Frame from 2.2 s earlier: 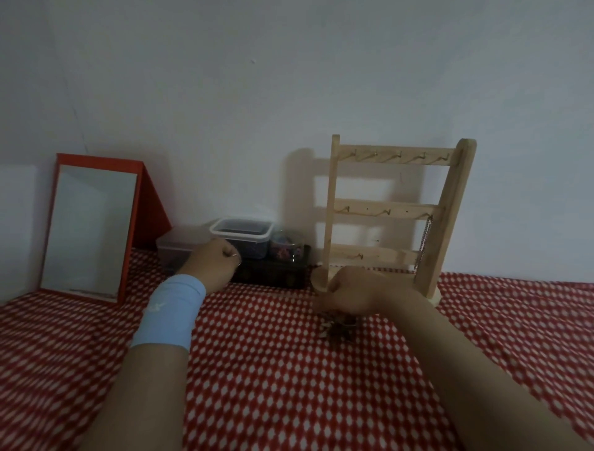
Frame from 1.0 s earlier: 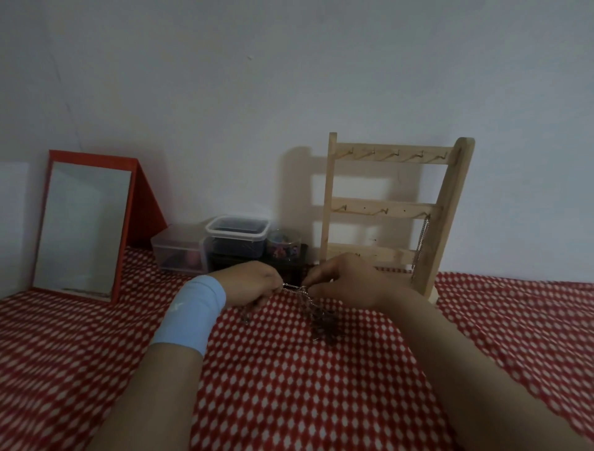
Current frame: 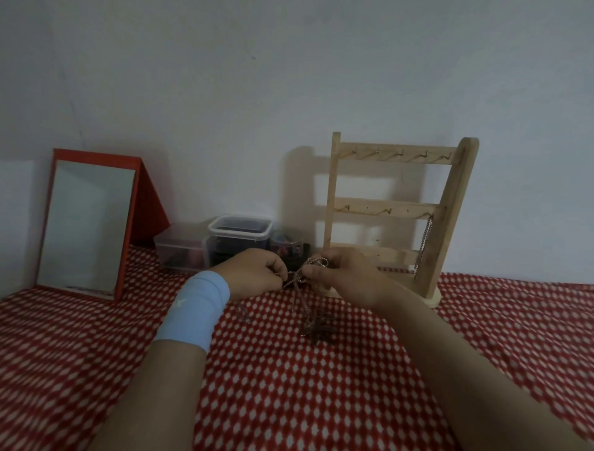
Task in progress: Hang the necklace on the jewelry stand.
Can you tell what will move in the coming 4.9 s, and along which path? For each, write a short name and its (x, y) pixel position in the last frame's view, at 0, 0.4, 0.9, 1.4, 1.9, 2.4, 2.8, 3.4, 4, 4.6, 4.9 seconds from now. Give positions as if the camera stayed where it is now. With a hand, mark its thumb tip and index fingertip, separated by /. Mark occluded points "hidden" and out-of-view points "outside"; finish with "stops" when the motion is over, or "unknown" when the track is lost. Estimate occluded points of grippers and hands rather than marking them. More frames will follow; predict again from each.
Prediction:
thin necklace with ring pendant: (293, 279) (301, 273) (307, 279) (307, 283) (317, 312) (303, 310) (293, 308) (278, 305) (291, 316) (300, 278) (298, 280)
chain necklace with leaf pendant: (316, 323) (317, 324) (316, 325) (302, 317) (296, 319) (288, 307) (298, 312) (334, 289) (334, 301) (334, 314) (339, 316)
left hand: (280, 282)/(291, 282) (289, 292)/(299, 293) (308, 297)/(311, 278) (304, 281)/(305, 287) (272, 297)/(288, 307) (292, 331)/(280, 317) (290, 331)/(284, 314) (249, 305)/(245, 303) (287, 325)/(282, 315) (288, 279)/(296, 288) (285, 280)/(287, 293)
right hand: (303, 264)/(305, 278) (308, 251)/(311, 267) (310, 242)/(311, 262) (322, 287)/(317, 297) (322, 305)/(339, 317) (289, 320)/(279, 312) (294, 325)/(289, 297) (329, 248)/(327, 254) (296, 313)/(299, 313) (317, 253)/(316, 277) (312, 245)/(325, 275)

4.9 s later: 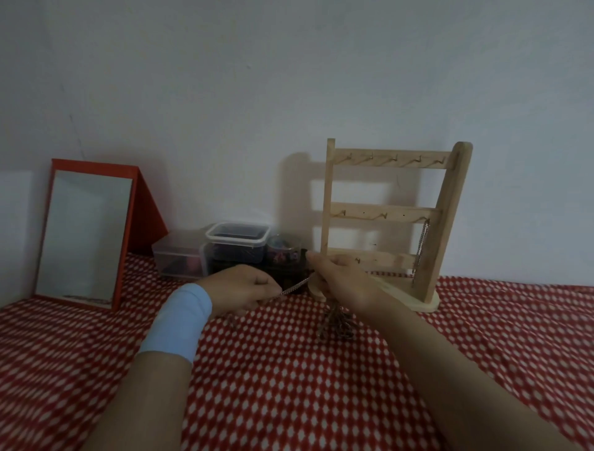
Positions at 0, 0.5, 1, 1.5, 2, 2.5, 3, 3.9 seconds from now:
thin necklace with ring pendant: (295, 286) (289, 298) (287, 260) (297, 247) (313, 261) (405, 258) (433, 236) (453, 179)
chain necklace with leaf pendant: (337, 322) (361, 325) stops
left hand: (282, 286)/(284, 299) (265, 291)/(259, 310) (287, 237)/(295, 241) (289, 233)/(285, 247) (241, 132)/(246, 135) (410, 171)/(403, 148) (426, 154)/(441, 161) (432, 139)/(426, 156)
right hand: (308, 250)/(322, 281) (324, 282)/(338, 299) (284, 273)/(274, 265) (324, 231)/(331, 236) (361, 231)/(371, 232) (395, 178)/(412, 157) (439, 166)/(459, 179) (475, 143)/(463, 163)

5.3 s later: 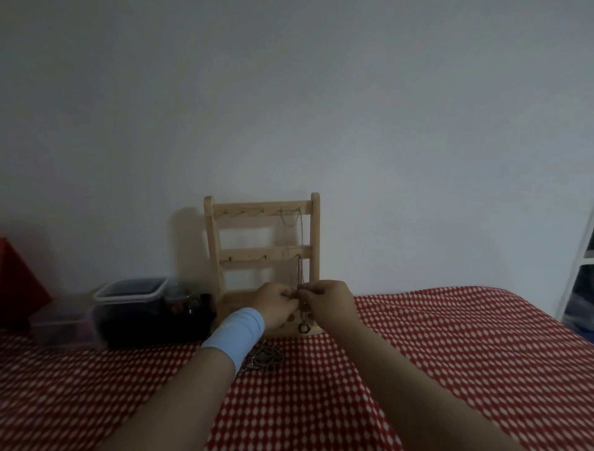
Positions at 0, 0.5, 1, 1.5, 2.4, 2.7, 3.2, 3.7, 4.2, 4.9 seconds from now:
short chain bracelet: hidden hidden hidden hidden hidden (221, 325) (193, 309) (153, 364) (162, 373) (160, 363)
chain necklace with leaf pendant: (264, 357) (264, 357) (264, 357) (250, 359) (253, 377) (252, 372) (244, 369) (250, 370) (249, 368) (255, 373)
left hand: (296, 299)/(301, 305) (270, 339)/(270, 345) (235, 361)/(238, 359) (223, 302)/(230, 323) (226, 348)/(224, 356) (215, 312)/(217, 319) (194, 277)/(191, 283) (158, 347)/(149, 364) (214, 330)/(217, 340) (209, 299)/(213, 308)
right hand: (301, 290)/(297, 288) (287, 317)/(288, 324) (266, 367)/(264, 351) (222, 342)/(220, 340) (248, 356)/(235, 350) (250, 339)/(252, 344) (214, 344)/(203, 343) (227, 334)/(241, 353) (233, 315)/(231, 330) (194, 349)/(187, 342)

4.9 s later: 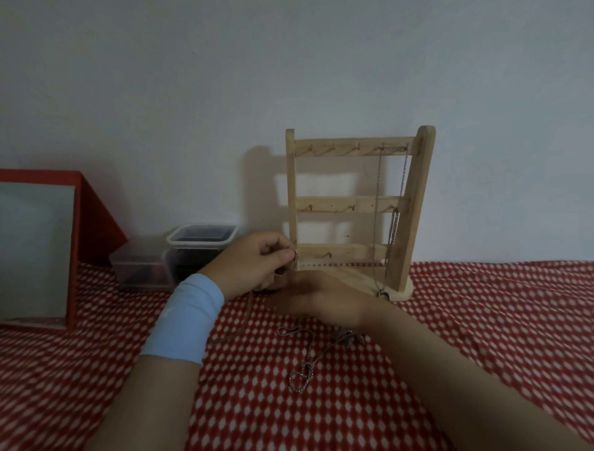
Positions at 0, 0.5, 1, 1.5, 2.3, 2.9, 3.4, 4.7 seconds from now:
short chain bracelet: (243, 314) (303, 253) (319, 256) (336, 230) (331, 221) stops
chain necklace with leaf pendant: (336, 340) (336, 340) (336, 340) (336, 340) (336, 340) (336, 340) (335, 343) (327, 325)
left hand: (291, 250)/(297, 260) (283, 257)/(287, 276) (306, 235)/(298, 254) (323, 214)/(322, 234) (304, 219)/(299, 246) (321, 267)/(314, 278) (290, 318)/(292, 315) (304, 330)/(305, 318)
right hand: (276, 302)/(265, 293) (336, 232)/(334, 238) (316, 244)/(333, 196) (352, 223)/(359, 247) (359, 222)/(366, 245) (341, 267)/(354, 283) (321, 328)/(320, 328) (327, 339)/(311, 313)

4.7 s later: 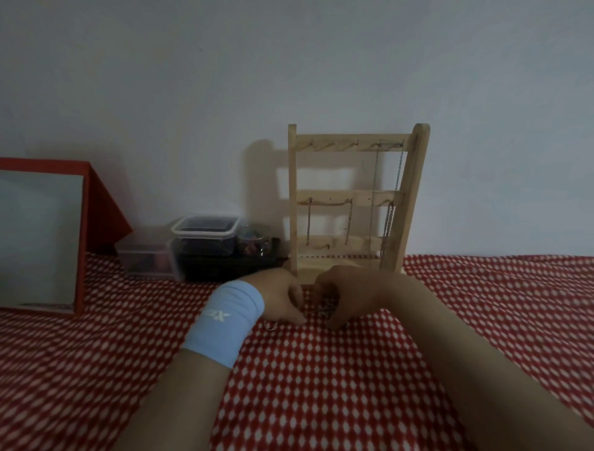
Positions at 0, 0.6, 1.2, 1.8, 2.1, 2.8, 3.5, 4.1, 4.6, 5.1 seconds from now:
chain necklace with leaf pendant: (325, 312) (322, 307) (325, 310) (323, 308) (324, 308) (324, 310) (323, 308) (325, 308) (319, 301) (297, 301)
left hand: (303, 316)/(304, 305) (311, 270)/(315, 282) (294, 280)/(299, 275) (290, 261)/(290, 257) (299, 263)/(297, 263) (293, 268)/(292, 277) (296, 264)/(297, 258) (292, 264)/(296, 259) (288, 260)/(296, 263) (270, 262)/(277, 261)
right hand: (325, 324)/(309, 301) (304, 283)/(303, 295) (296, 286)/(293, 293) (306, 263)/(300, 270) (303, 252)/(298, 268) (295, 263)/(299, 281) (296, 265)/(299, 271) (293, 280)/(298, 275) (325, 237)/(342, 253) (330, 241)/(327, 231)

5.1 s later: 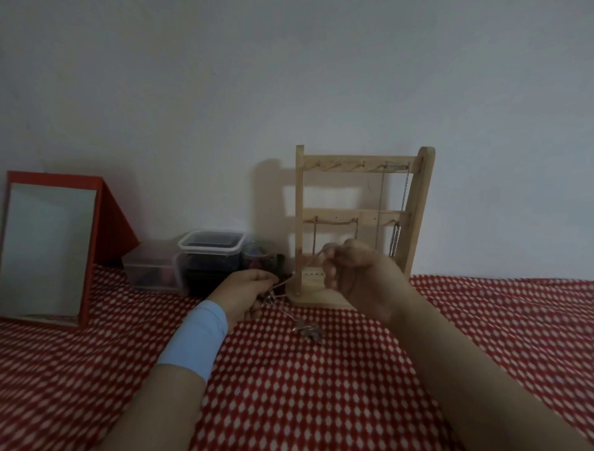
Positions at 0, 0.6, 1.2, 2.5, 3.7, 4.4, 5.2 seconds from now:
chain necklace with leaf pendant: (301, 321) (290, 330) (280, 309) (329, 340) (368, 304) (350, 318) (367, 223)
left hand: (275, 280)/(282, 279) (258, 317)/(278, 323) (246, 276)/(238, 295) (314, 258)/(318, 291) (285, 86)/(291, 65) (356, 177)/(359, 192) (310, 162)/(314, 168)
right hand: (335, 261)/(333, 251) (368, 234)/(359, 237) (362, 231)/(372, 251) (376, 253)/(381, 264) (375, 177)/(367, 191) (355, 191)/(381, 212) (395, 169)/(385, 176)

